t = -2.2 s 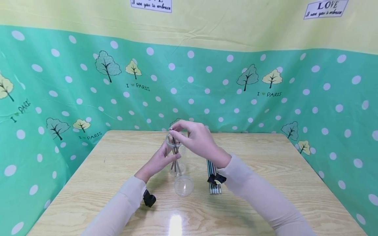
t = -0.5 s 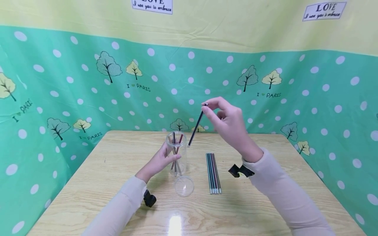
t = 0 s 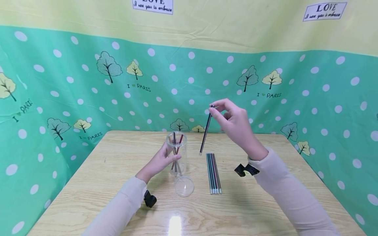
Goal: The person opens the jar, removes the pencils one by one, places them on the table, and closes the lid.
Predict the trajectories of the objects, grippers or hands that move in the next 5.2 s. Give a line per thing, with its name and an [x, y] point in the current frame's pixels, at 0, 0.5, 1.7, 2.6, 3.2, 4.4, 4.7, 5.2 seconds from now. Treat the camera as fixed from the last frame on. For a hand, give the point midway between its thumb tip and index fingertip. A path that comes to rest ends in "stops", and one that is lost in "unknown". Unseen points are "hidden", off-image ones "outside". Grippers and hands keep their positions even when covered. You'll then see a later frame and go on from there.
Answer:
black striped pencil: [206, 130] [212, 139] [225, 166] [220, 172] stops
right hand: [208, 109] [211, 114] [219, 142] [215, 153] [213, 154] [214, 154] [214, 152] [208, 143]

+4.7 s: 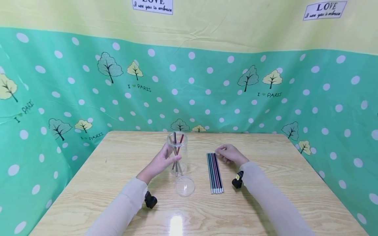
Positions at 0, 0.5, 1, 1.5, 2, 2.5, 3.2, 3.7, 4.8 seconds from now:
red striped pencil: [178, 153] [178, 153] [178, 153] [178, 153] [178, 153] [178, 153] [178, 152] [178, 151] [184, 139]
right hand: [215, 152] [208, 143] [195, 135] [182, 132] [178, 135] [178, 136] [178, 135] [179, 134] [187, 120]

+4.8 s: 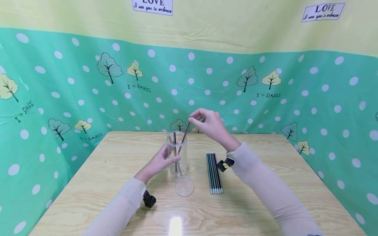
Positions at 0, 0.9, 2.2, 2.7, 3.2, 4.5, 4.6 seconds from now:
red striped pencil: [184, 139] [191, 128] [209, 122] [218, 131] [221, 140] [227, 163] [227, 164]
right hand: [187, 120] [199, 108] [221, 103] [225, 109] [227, 118] [227, 138] [226, 140]

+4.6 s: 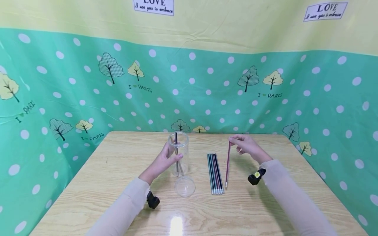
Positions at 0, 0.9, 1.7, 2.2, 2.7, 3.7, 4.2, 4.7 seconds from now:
red striped pencil: [228, 165] [224, 171] [222, 174] [222, 174] [223, 174] [224, 178] stops
right hand: [228, 140] [221, 149] [216, 154] [215, 155] [216, 155] [217, 152] [212, 142] [198, 135]

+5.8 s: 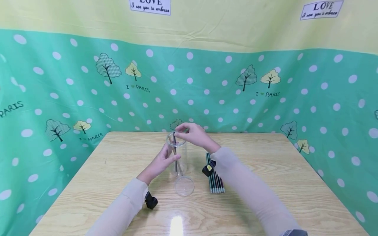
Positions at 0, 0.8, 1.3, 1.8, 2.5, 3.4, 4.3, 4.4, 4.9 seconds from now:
dark blue striped pencil: [175, 152] [175, 151] [176, 151] [176, 151] [177, 144] [184, 133] [194, 124] [195, 123] [201, 120]
right hand: [172, 133] [170, 134] [171, 133] [171, 132] [174, 125] [189, 113] [203, 104] [205, 104] [215, 102]

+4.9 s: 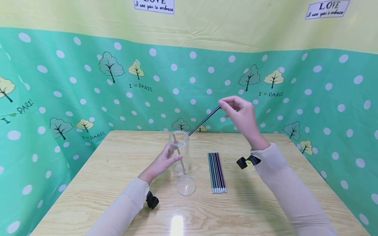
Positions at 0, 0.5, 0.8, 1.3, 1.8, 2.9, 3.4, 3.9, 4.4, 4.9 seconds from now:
dark blue striped pencil: [204, 121] [209, 119] [213, 119] [218, 122] [225, 133] [228, 156] [227, 165] [226, 170] stops
right hand: [219, 102] [224, 99] [228, 98] [231, 102] [232, 108] [228, 131] [225, 141] [223, 148] [220, 152] [218, 154]

